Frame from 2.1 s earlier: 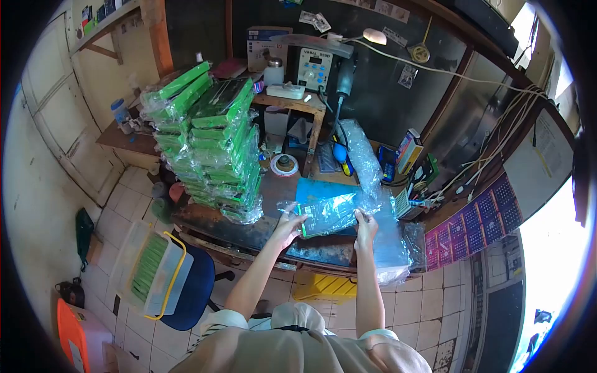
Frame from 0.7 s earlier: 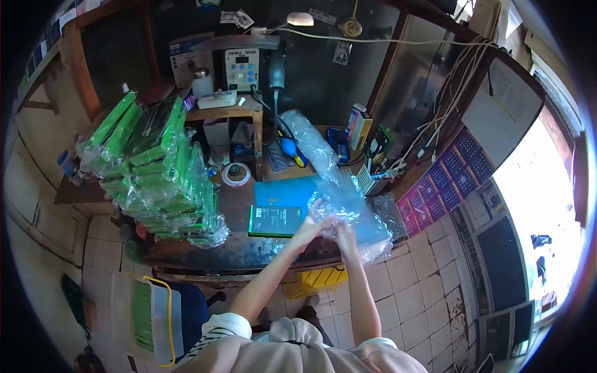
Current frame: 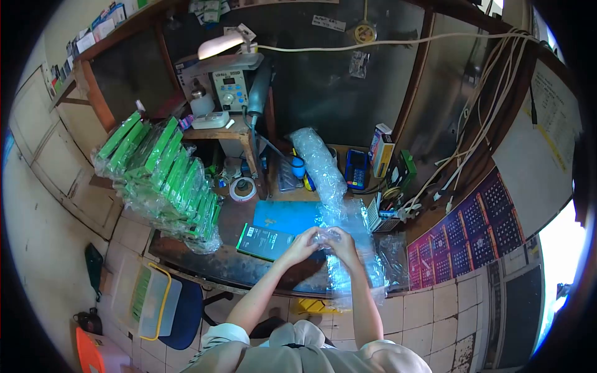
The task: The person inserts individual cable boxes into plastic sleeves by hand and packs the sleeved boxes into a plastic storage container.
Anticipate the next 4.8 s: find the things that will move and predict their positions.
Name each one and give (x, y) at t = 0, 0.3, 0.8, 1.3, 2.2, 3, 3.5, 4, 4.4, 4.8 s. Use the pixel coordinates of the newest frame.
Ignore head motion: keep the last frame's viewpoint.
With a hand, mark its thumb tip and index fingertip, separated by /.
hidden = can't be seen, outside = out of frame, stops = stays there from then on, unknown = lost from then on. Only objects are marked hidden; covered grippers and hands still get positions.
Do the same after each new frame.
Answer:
crumpled clear plastic wrapper: (326, 237) (340, 216) (330, 202) (327, 190) hidden hidden hidden hidden hidden hidden
clear plastic sleeve: hidden hidden hidden hidden hidden (349, 259) (344, 268) (266, 251) (236, 242) (230, 248)
left hand: (319, 244)/(323, 234) (327, 213)/(320, 202) (324, 199)/(325, 197) (320, 194)/(321, 195) (324, 203)/(325, 193) (343, 267)/(346, 257) (325, 250)/(332, 243) (249, 258)/(248, 240) (214, 253)/(215, 241) (208, 258)/(208, 246)
right hand: (322, 239)/(324, 231) (346, 229)/(358, 214) (332, 203)/(329, 192) (332, 192)/(334, 182) (333, 204)/(337, 187) (355, 265)/(357, 265) (352, 260)/(352, 256) (277, 278)/(278, 268) (263, 262)/(267, 253) (269, 251)/(271, 250)

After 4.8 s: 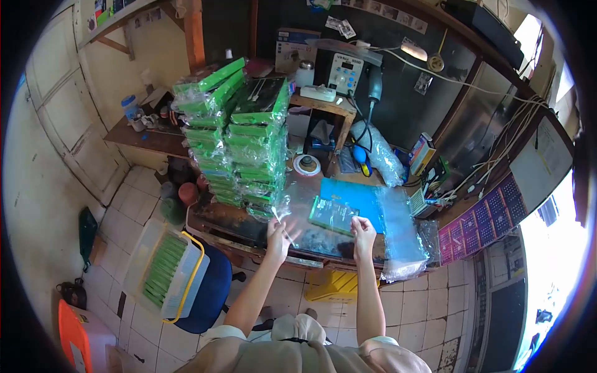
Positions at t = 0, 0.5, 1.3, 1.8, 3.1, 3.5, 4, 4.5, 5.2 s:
green and black cable box: (333, 216) (333, 216) (333, 216) (333, 216) (339, 218) (368, 196) (377, 185) (365, 196) (362, 184)
clear plastic sleeve: (315, 214) (312, 221) (309, 233) (309, 233) (317, 218) (323, 217) (327, 224) (325, 229) (330, 228)
left hand: (289, 224)/(286, 213) (340, 215)/(341, 194) (324, 215)/(317, 210) (313, 215)/(313, 214) (310, 193)/(311, 192) (322, 187)/(322, 187) (338, 195)/(337, 193) (345, 192)/(340, 184) (341, 182)/(338, 177)
right hand: (356, 218)/(355, 218) (347, 221)/(345, 217) (345, 225)/(349, 222) (342, 223)/(343, 221) (353, 221)/(359, 213) (388, 204)/(385, 201) (398, 184)/(403, 176) (385, 189)/(389, 177) (351, 196)/(353, 187)

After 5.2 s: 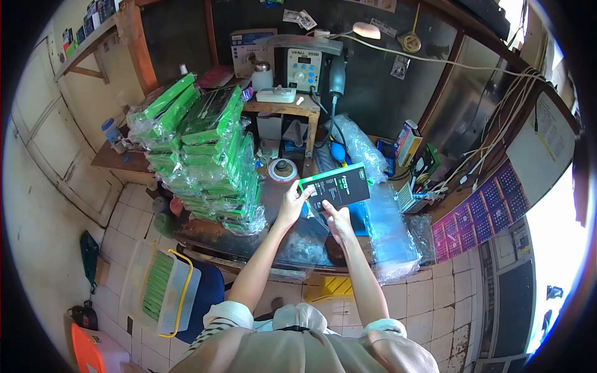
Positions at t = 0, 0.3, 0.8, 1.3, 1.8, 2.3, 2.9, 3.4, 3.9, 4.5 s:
green and black cable box: (336, 187) (334, 188) (352, 179) (358, 172) (341, 181) (338, 194) (339, 192) (334, 196) (341, 186) (331, 178)
left hand: (311, 189)/(309, 183) (308, 188)/(307, 179) (306, 201)/(302, 194) (308, 206)/(305, 200) (308, 205)/(306, 196) (300, 198)/(298, 194) (304, 196)/(303, 189) (300, 200)/(294, 195) (306, 204)/(301, 186) (308, 203)/(303, 177)
right hand: (324, 202)/(327, 192) (319, 205)/(317, 197) (335, 196)/(338, 188) (349, 182)/(343, 183) (328, 200)/(331, 194) (327, 212)/(333, 199) (332, 212)/(337, 199) (330, 212)/(335, 203) (334, 210)/(338, 204) (328, 218)/(341, 192)

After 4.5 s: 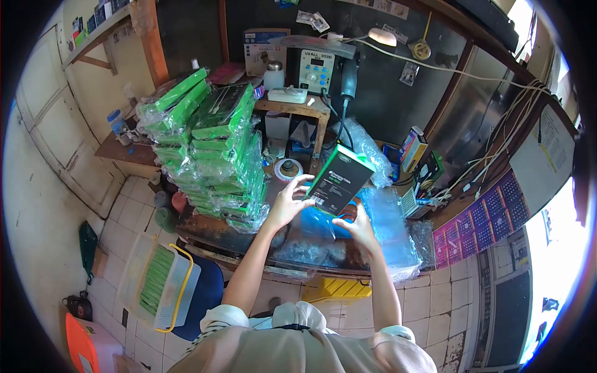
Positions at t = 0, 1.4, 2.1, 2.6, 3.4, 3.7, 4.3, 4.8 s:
green and black cable box: (339, 180) (314, 186) (324, 192) (325, 202) (320, 192) (324, 199) (327, 216) (329, 225)
clear plastic sleeve: (312, 233) (325, 240) (325, 241) (324, 240) (328, 239) (329, 240) (328, 234) (329, 225)
left hand: (315, 204)/(311, 177) (311, 212)/(285, 165) (313, 218)/(295, 167) (310, 220)/(311, 175) (312, 207)/(298, 171) (312, 212)/(304, 172) (311, 203)/(313, 194) (321, 192)/(314, 190)
right hand: (333, 219)/(347, 194) (344, 209)/(351, 187) (336, 217)/(351, 184) (335, 222)/(353, 179) (341, 213)/(344, 201) (340, 212)/(342, 201) (343, 208)/(346, 189) (350, 191)/(354, 180)

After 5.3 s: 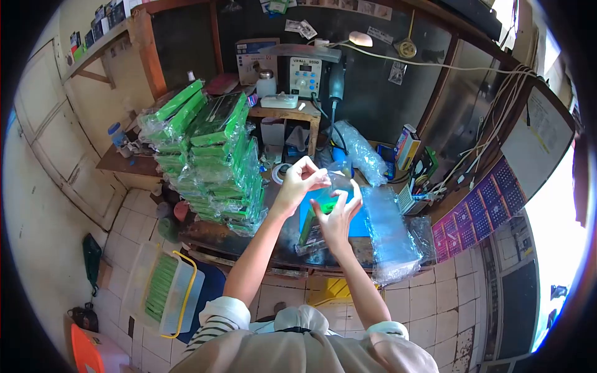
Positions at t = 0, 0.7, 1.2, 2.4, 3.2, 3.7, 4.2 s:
green and black cable box: (315, 225) (330, 215) (327, 213) (317, 219) (318, 220) (318, 216) (313, 216)
clear plastic sleeve: (322, 214) (334, 188) (330, 185) (322, 190) (320, 206) (318, 216) (313, 216)
left hand: (324, 173)/(318, 175) (324, 197)/(323, 190) (310, 181)/(308, 184) (289, 148)/(290, 147) (307, 193)/(298, 188) (317, 221)/(314, 200) (311, 215)/(304, 205)
right hand: (314, 203)/(335, 195) (351, 179)/(346, 174) (347, 189)/(343, 190) (338, 193)/(335, 197) (335, 196)/(340, 204) (316, 210)/(320, 191) (319, 235)/(324, 225)

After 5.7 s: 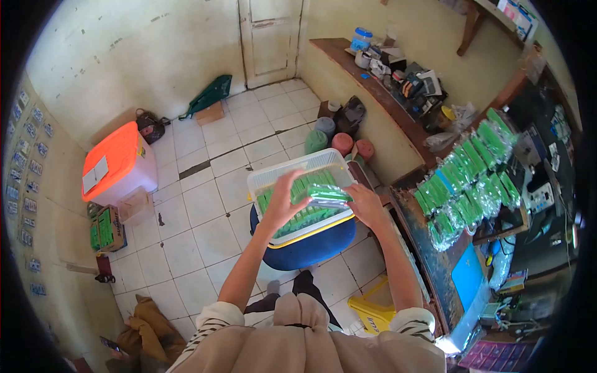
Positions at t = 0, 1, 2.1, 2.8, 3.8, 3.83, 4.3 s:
green and black cable box: (328, 196) (326, 216) hidden hidden hidden hidden hidden
clear plastic sleeve: (328, 196) (326, 216) hidden hidden hidden hidden hidden
green and black cable box in loose wrap: (504, 188) (504, 188) (504, 188) (514, 174) (483, 268) (481, 270) (475, 261)
left hand: (310, 198)/(298, 168) (315, 226)/(318, 208) (397, 210)/(400, 204) (506, 196)/(511, 177) (480, 276)/(478, 263) (478, 276)/(476, 264) (478, 272)/(476, 254)
right hand: (349, 204)/(347, 190) (332, 206)/(332, 205) (427, 238)/(428, 231) (513, 188)/(507, 191) (479, 289)/(485, 287) (476, 290)/(483, 288) (456, 296)/(457, 297)

